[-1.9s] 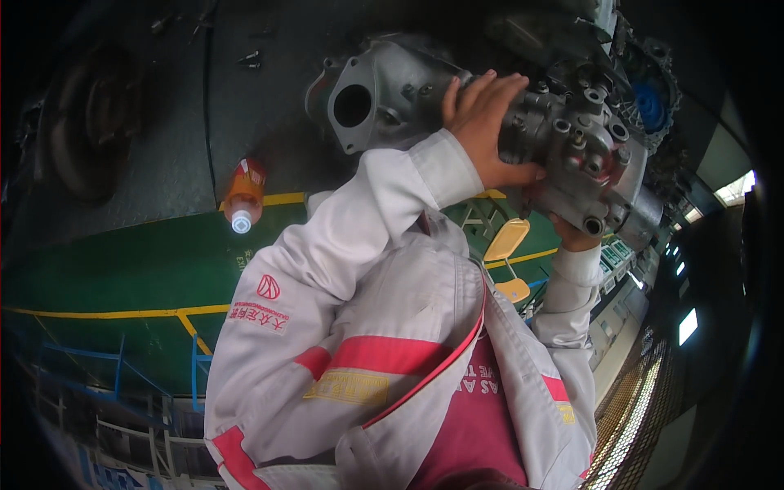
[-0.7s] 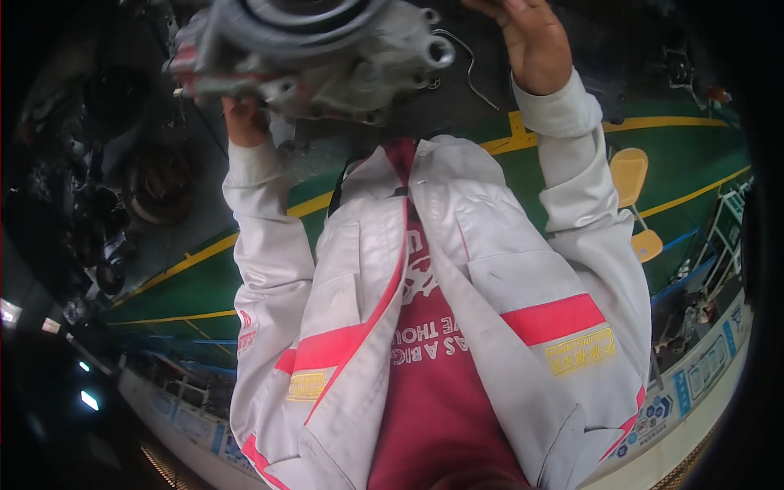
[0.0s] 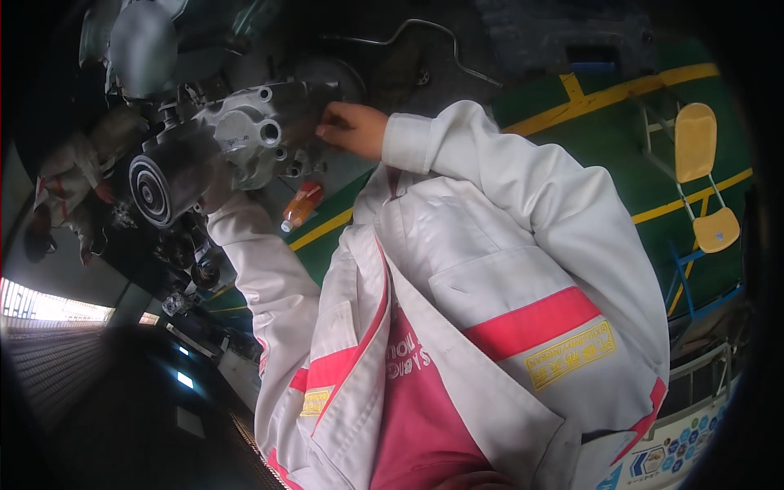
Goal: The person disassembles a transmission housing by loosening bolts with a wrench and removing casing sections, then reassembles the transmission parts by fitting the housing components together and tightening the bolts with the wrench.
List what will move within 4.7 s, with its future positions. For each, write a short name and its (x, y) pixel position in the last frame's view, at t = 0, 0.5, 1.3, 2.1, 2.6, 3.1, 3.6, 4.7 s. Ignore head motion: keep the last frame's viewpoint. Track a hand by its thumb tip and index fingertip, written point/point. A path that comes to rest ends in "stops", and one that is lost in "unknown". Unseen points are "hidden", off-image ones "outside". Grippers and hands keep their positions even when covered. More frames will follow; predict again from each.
steel bolt with washer: hidden hidden hidden (384, 178) (333, 199) (272, 228) (309, 215) (312, 147)
dark steel bolt: hidden hidden hidden hidden hidden (278, 209) (312, 194) (288, 171)
left hand: (204, 143)/(199, 133) (208, 145)/(205, 135) (305, 212)/(309, 206) (285, 133)/(268, 107) (290, 130)/(293, 120) (262, 220)/(265, 213) (296, 206)/(306, 195) (254, 207)/(268, 188)
right hand: (314, 130)/(323, 131) (459, 87)/(467, 85) (407, 79)/(406, 65) (375, 183)/(384, 173) (426, 167)/(443, 161) (271, 237)/(270, 211) (318, 219)/(307, 207) (313, 163)/(312, 144)

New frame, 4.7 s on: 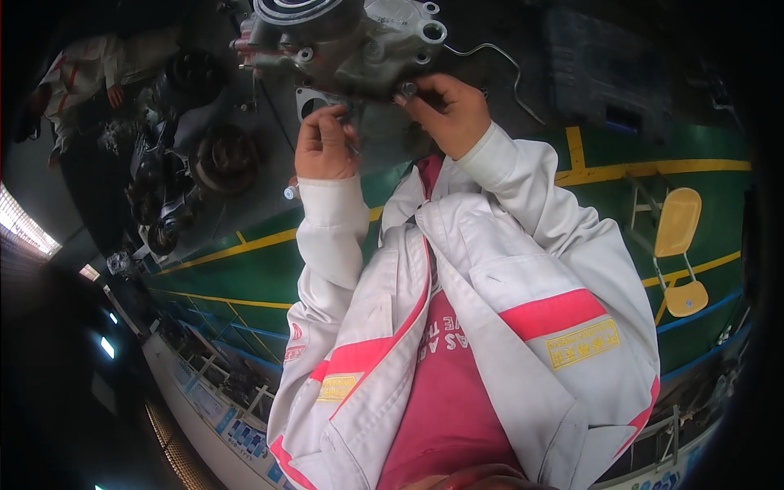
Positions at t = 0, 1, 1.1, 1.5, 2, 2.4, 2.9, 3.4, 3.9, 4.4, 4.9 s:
bent steel speed wrench: (506, 56) (506, 56) (506, 56) (506, 56) (506, 56) (506, 56) (502, 54) (500, 52) (498, 50) (508, 57) (548, 55)
steel bolt with washer: (408, 91) (418, 136) (390, 147) (368, 125) (519, 65) outside (356, 5) (361, 25) hidden hidden hidden
dark steel bolt: (344, 119) (362, 135) (370, 159) (343, 161) (296, 89) hidden hidden hidden hidden hidden hidden
left hand: (324, 116)/(338, 111) (384, 128)/(355, 123) (392, 152)/(366, 142) (366, 166)/(346, 146) (308, 98)/(277, 87) (311, 98)/(266, 79) (313, 92)/(272, 80) (301, 86)/(266, 79) (294, 120)/(267, 118) (303, 104)/(285, 97) (325, 94)/(298, 87)
right hand: (403, 104)/(407, 89) (406, 142)/(408, 122) (392, 161)/(393, 135) (385, 151)/(383, 134) (533, 65)/(530, 49) outside (380, 9)/(368, 7) (367, 23)/(368, 23) (488, 58)/(495, 53) (510, 63)/(512, 57) (550, 74)/(547, 70)

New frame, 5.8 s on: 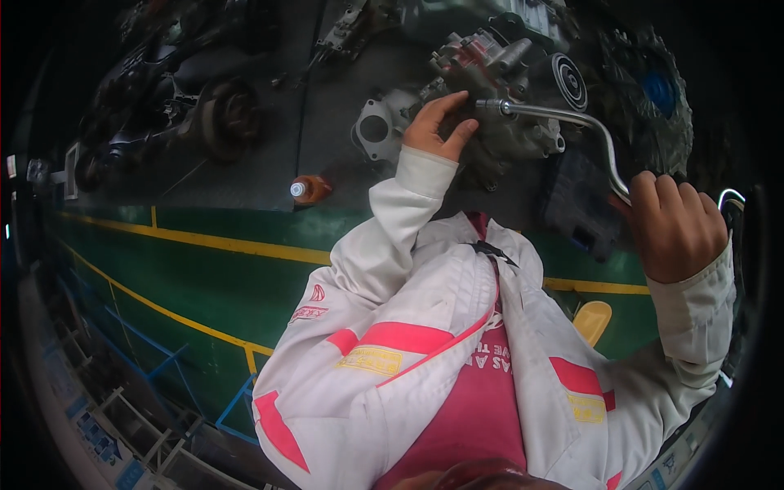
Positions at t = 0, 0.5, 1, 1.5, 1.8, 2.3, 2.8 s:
bent steel speed wrench: (610, 153) (554, 133) (644, 81) (592, 375) (660, 186) (625, 151) hidden
left hand: (474, 124)/(461, 98) (483, 120)/(472, 98) (477, 110)/(469, 95) (468, 114)/(463, 98) (468, 122)/(447, 94) (464, 124)/(441, 96) (462, 120)/(439, 91)
right hand: (622, 189)/(652, 190) (576, 120)/(603, 111) unknown

